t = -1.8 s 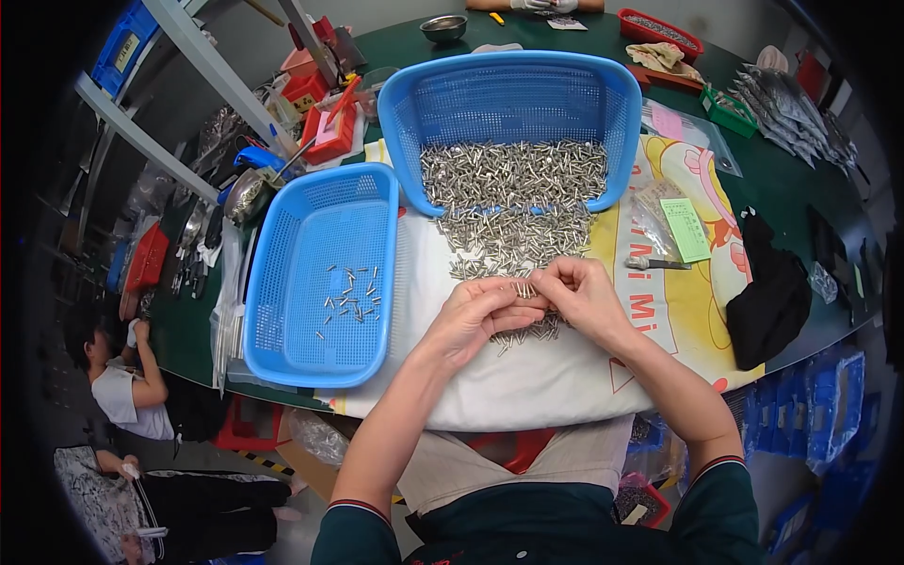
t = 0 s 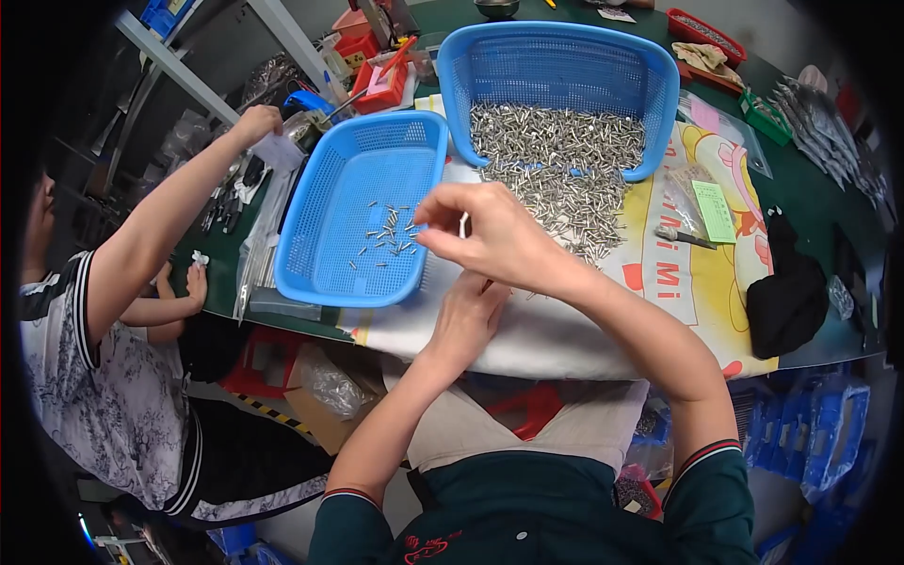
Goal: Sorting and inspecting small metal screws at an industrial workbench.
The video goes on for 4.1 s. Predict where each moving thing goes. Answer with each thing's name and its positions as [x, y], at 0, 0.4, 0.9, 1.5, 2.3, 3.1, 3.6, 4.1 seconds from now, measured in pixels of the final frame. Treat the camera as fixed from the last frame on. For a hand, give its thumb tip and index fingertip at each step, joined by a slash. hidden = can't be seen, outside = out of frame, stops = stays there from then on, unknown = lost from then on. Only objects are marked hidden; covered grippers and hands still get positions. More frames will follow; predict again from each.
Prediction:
left hand: [497, 297]/[506, 281] [498, 305]/[502, 297] [488, 287]/[489, 283] [495, 284]/[496, 281] [487, 303]/[491, 299] [492, 255]/[489, 255] [507, 264]/[504, 261] [486, 271]/[489, 266]
right hand: [426, 237]/[427, 227] [558, 286]/[558, 282] [565, 296]/[554, 285] [568, 303]/[560, 294] [558, 301]/[553, 293] [536, 296]/[535, 289] [556, 304]/[556, 300] [564, 304]/[560, 298]

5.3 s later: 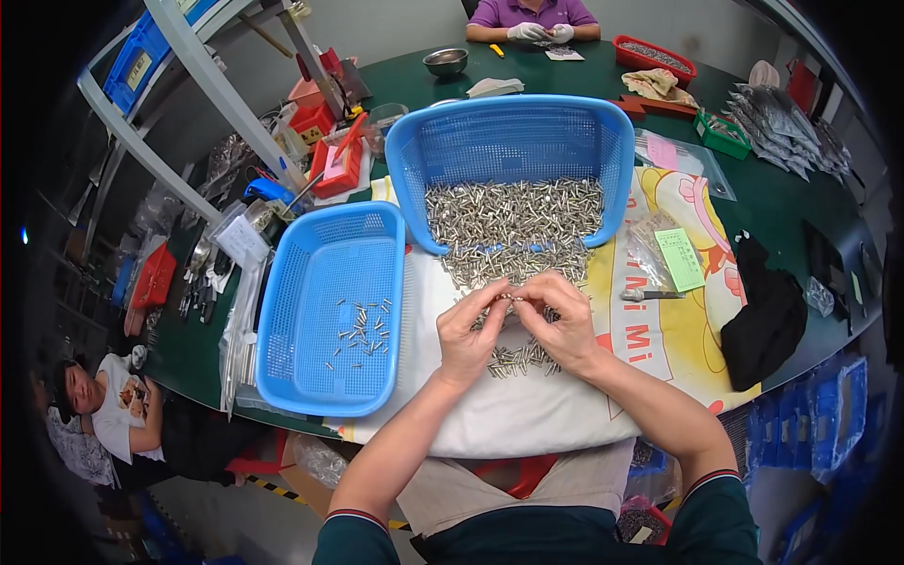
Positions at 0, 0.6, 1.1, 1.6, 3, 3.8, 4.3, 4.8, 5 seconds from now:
small bunch of silver screws: [510, 297] [514, 298] [514, 304] [515, 305] [516, 304] [522, 305] [503, 309] [513, 315] [507, 318]
left hand: [500, 302]/[501, 285] [502, 306]/[506, 293] [503, 307]/[511, 299] [503, 308]/[514, 299] [507, 311]/[514, 301] [507, 308]/[518, 304] [490, 308]/[503, 307] [499, 310]/[512, 310] [494, 309]/[510, 311]
right hand: [516, 305]/[514, 296] [516, 308]/[518, 301] [516, 310]/[517, 304] [517, 310]/[519, 303] [518, 312]/[519, 307] [521, 311]/[521, 310] [509, 314]/[512, 309] [526, 307]/[527, 306] [534, 291]/[535, 293]

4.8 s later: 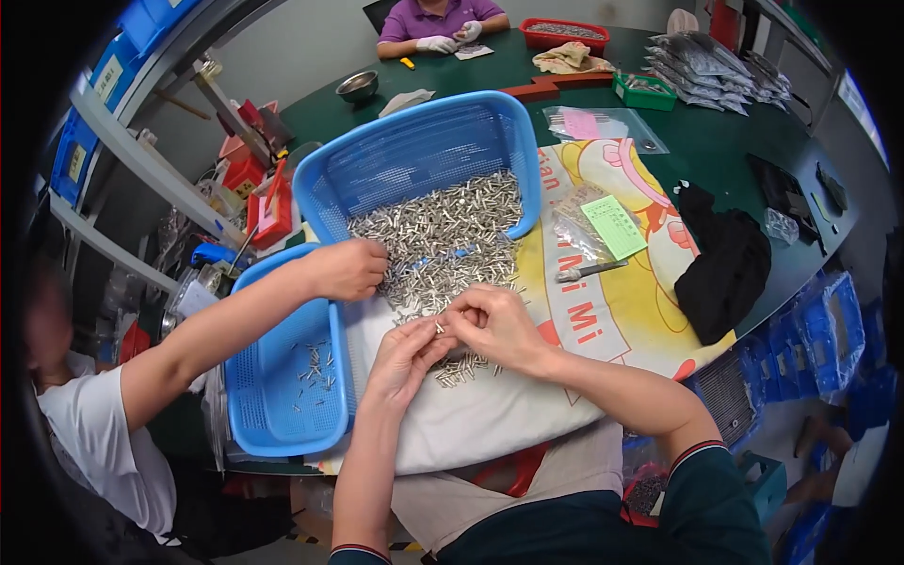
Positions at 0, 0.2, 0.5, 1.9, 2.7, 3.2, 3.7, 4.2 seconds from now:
left hand: [424, 323]/[440, 319] [419, 324]/[438, 321] [419, 327]/[439, 321] [323, 373]/[309, 353] [410, 391]/[410, 382] [411, 396]/[409, 390] [412, 397]/[411, 391] [406, 404]/[404, 401]
right hand: [447, 315]/[450, 313] [452, 296]/[455, 298] [445, 319]/[447, 318] [472, 323]/[481, 314] [456, 346]/[450, 343] [457, 347]/[456, 343] [512, 383]/[508, 380] [511, 378]/[512, 374]

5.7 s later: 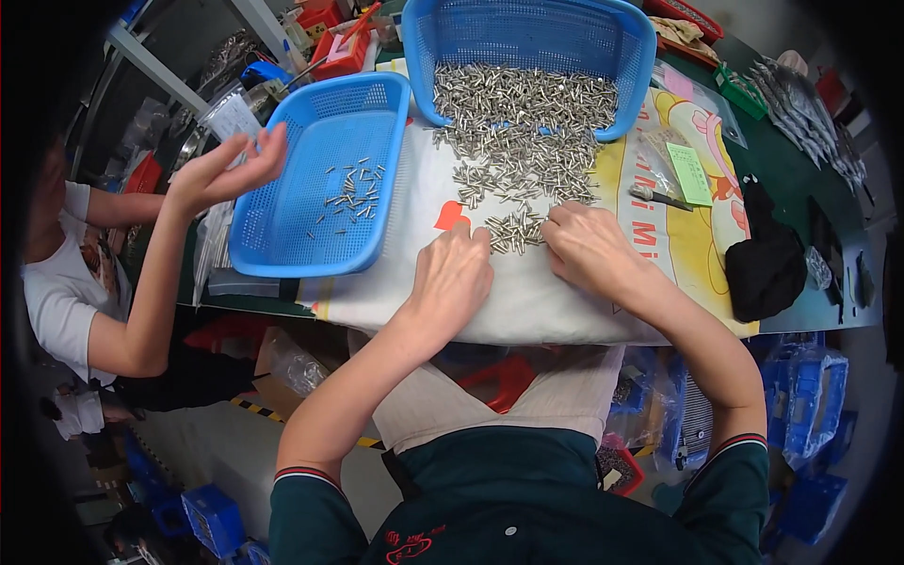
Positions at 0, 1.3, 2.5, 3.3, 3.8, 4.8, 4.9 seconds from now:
left hand: [469, 258]/[468, 255] [466, 261]/[468, 255] [527, 167]/[531, 153] [526, 167]/[531, 160] stops
right hand: [554, 244]/[557, 239] [555, 251]/[554, 246] [542, 169]/[544, 157] [539, 168]/[539, 165] stops

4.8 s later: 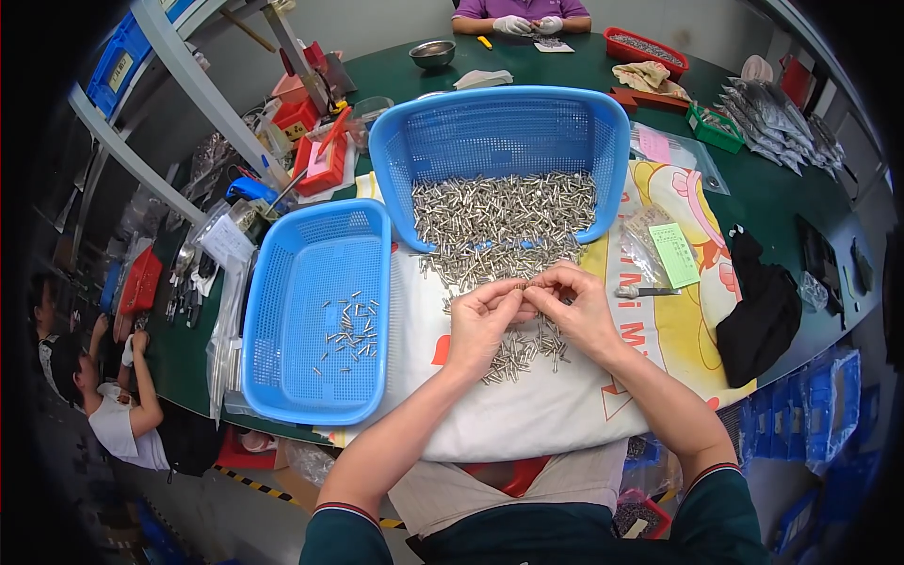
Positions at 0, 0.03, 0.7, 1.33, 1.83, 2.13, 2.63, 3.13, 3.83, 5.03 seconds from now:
small bunch of silver screws: [524, 285] [524, 285] [525, 288] [530, 296] [537, 308] [532, 313] [529, 316] hidden hidden hidden
right hand: [525, 294]/[527, 287] [525, 293]/[527, 287] [528, 294]/[529, 291] [533, 300]/[532, 299] [533, 298]/[540, 312] [527, 302]/[544, 319] [524, 304]/[547, 322] [540, 274]/[561, 298] [562, 324]/[565, 322] [568, 328]/[572, 324]

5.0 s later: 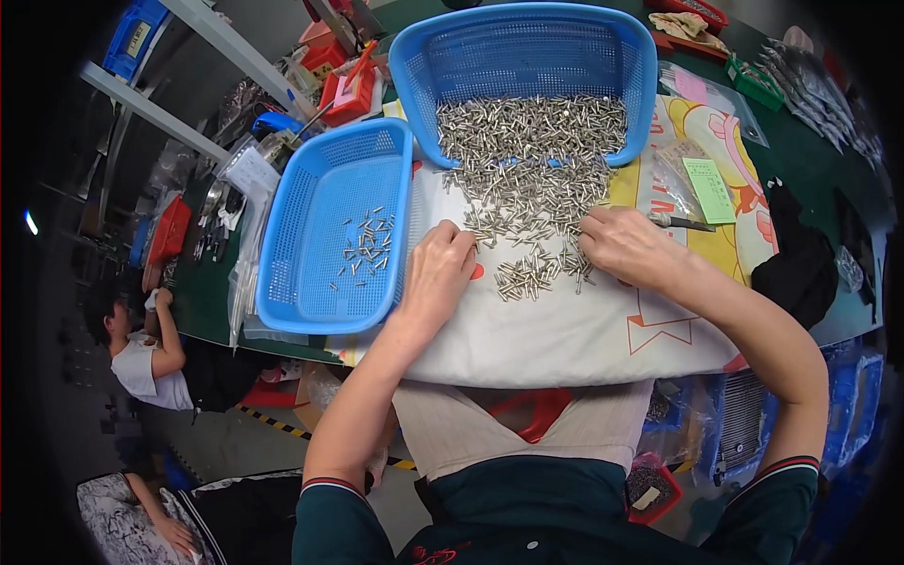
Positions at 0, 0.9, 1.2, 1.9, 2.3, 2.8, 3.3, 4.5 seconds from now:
left hand: [465, 251]/[463, 251] [474, 249]/[478, 242] [470, 254]/[472, 247] [475, 263]/[469, 257] [473, 260]/[472, 254] [474, 255]/[476, 250] [477, 254]/[476, 250] [495, 254]/[493, 251]
right hand: [595, 252]/[600, 248] [598, 251]/[601, 246] [600, 266]/[603, 263] [609, 271]/[612, 268] [613, 268]/[612, 264] [613, 263]/[613, 260] [613, 259]/[614, 259] [626, 248]/[627, 249]

